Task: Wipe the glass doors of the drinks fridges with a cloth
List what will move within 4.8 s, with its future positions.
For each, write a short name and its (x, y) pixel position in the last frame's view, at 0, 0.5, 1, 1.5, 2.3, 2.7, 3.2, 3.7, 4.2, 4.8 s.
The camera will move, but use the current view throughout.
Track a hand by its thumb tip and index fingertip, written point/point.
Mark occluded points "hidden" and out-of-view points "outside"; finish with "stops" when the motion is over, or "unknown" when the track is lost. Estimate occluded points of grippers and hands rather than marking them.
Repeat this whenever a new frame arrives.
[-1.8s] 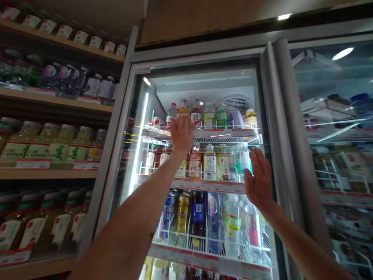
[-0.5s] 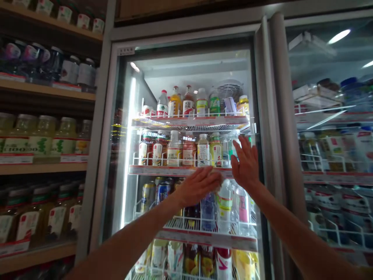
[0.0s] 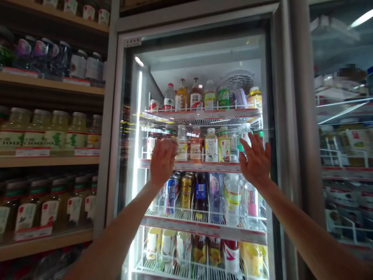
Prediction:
small crumpled pale cloth: (168, 148) (152, 147) (186, 162) (164, 155) (141, 156) (134, 168) (167, 188) (173, 218) (149, 170) (174, 158)
left hand: (179, 159)/(182, 147) (165, 157)/(164, 144) (179, 166)/(182, 155) (164, 163)/(164, 150) (155, 167)/(152, 154) (153, 179)/(151, 167) (164, 199)/(168, 189) (164, 218)/(174, 212) (164, 188)/(168, 176) (170, 163)/(177, 153)
right hand: (238, 152)/(238, 137) (216, 157)/(215, 143) (216, 157)/(215, 144) (217, 158)/(214, 143) (217, 158)/(215, 145) (217, 159)/(216, 146) (208, 189)/(203, 174) (208, 198)/(202, 184) (216, 202)/(209, 188) (216, 182)/(210, 168)

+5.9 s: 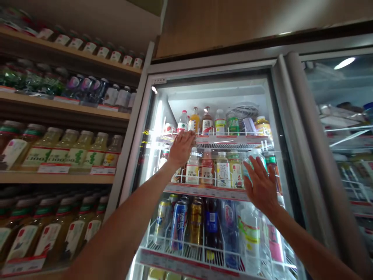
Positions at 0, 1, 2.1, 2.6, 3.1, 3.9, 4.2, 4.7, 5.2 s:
small crumpled pale cloth: (189, 139) (273, 131) (250, 266) (227, 262) (219, 208) (224, 226) (265, 260) (292, 252) (246, 267)
left hand: (185, 142)/(188, 133) (191, 172)/(177, 153) (209, 244)/(206, 221) (192, 265)/(189, 240) (187, 272)/(183, 244) outside/(180, 264) outside/(187, 268) outside/(195, 270) (210, 269)/(199, 239)
right hand: (244, 176)/(242, 161) (258, 134)/(258, 124) (259, 262)/(241, 250) (234, 262)/(217, 253) (220, 242)/(207, 227) (222, 262)/(210, 245) outside/(254, 270) outside/(280, 259) (255, 277)/(243, 253)

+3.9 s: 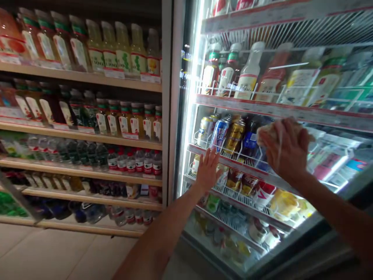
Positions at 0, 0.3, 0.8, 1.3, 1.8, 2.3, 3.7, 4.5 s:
small crumpled pale cloth: (276, 136) (310, 168) (360, 172) (285, 167) (343, 160) (316, 158) (333, 142) (278, 140)
left hand: (222, 169)/(219, 153) (227, 172)/(226, 156) (234, 172)/(234, 157) (246, 160)/(243, 141) (245, 159)/(244, 142) (243, 158)/(243, 142) (239, 143)/(239, 126) (238, 142)/(239, 125)
right hand: (261, 159)/(253, 147) (300, 183)/(291, 171) (329, 188)/(337, 171) (290, 174)/(288, 159) (305, 167)/(321, 151) (298, 166)/(313, 150) (303, 154)/(320, 135) (291, 146)/(296, 127)

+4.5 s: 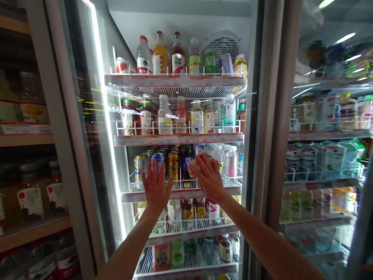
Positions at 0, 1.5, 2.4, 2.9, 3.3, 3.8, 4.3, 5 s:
small crumpled pale cloth: (197, 166) (184, 167) (179, 158) (160, 161) (193, 173) (138, 159) (143, 150) (121, 142)
left hand: (172, 177)/(164, 163) (169, 178)/(164, 165) (181, 184)/(174, 166) (169, 165)/(166, 153) (189, 177)/(195, 167) (160, 166)/(157, 153) (155, 155)/(150, 141) (138, 144)/(131, 131)
right hand: (207, 167)/(202, 154) (193, 166)/(183, 154) (181, 173)/(175, 158) (213, 159)/(214, 142) stops

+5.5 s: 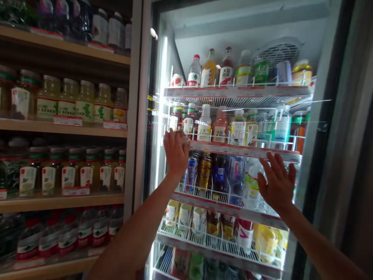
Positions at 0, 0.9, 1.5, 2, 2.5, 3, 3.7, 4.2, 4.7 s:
small crumpled pale cloth: (181, 140) (214, 143) (189, 116) (209, 122) (201, 93) (212, 115) (197, 135) (201, 145) (165, 152)
left hand: (191, 147)/(186, 132) (207, 142)/(209, 129) (201, 124)/(199, 111) (205, 122)/(208, 110) (210, 101)/(211, 88) (209, 122)/(212, 110) (199, 141)/(201, 128) (198, 149)/(203, 137) (181, 164)/(180, 150)
right hand: (259, 174)/(261, 158) (266, 153)/(273, 135) stops

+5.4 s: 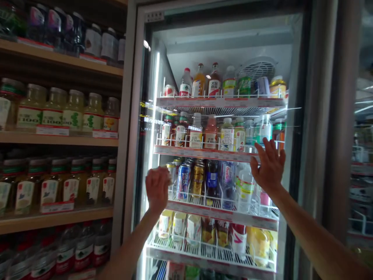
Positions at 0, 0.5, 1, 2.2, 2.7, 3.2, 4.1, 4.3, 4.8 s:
small crumpled pale cloth: (162, 176) (216, 170) (213, 127) (234, 114) (286, 93) (289, 103) (279, 197) (274, 184) (261, 130)
left hand: (175, 189)/(178, 178) (213, 175)/(220, 166) (221, 141)/(227, 131) (235, 122)/(234, 99) unknown
right hand: (252, 157)/(255, 143) (255, 157)/(256, 143) (259, 156)/(266, 140) (254, 136)/(252, 117) (275, 95)/(276, 86) (278, 116)/(281, 100) (277, 206)/(273, 190) (274, 197)/(269, 182) (251, 155)/(249, 138)

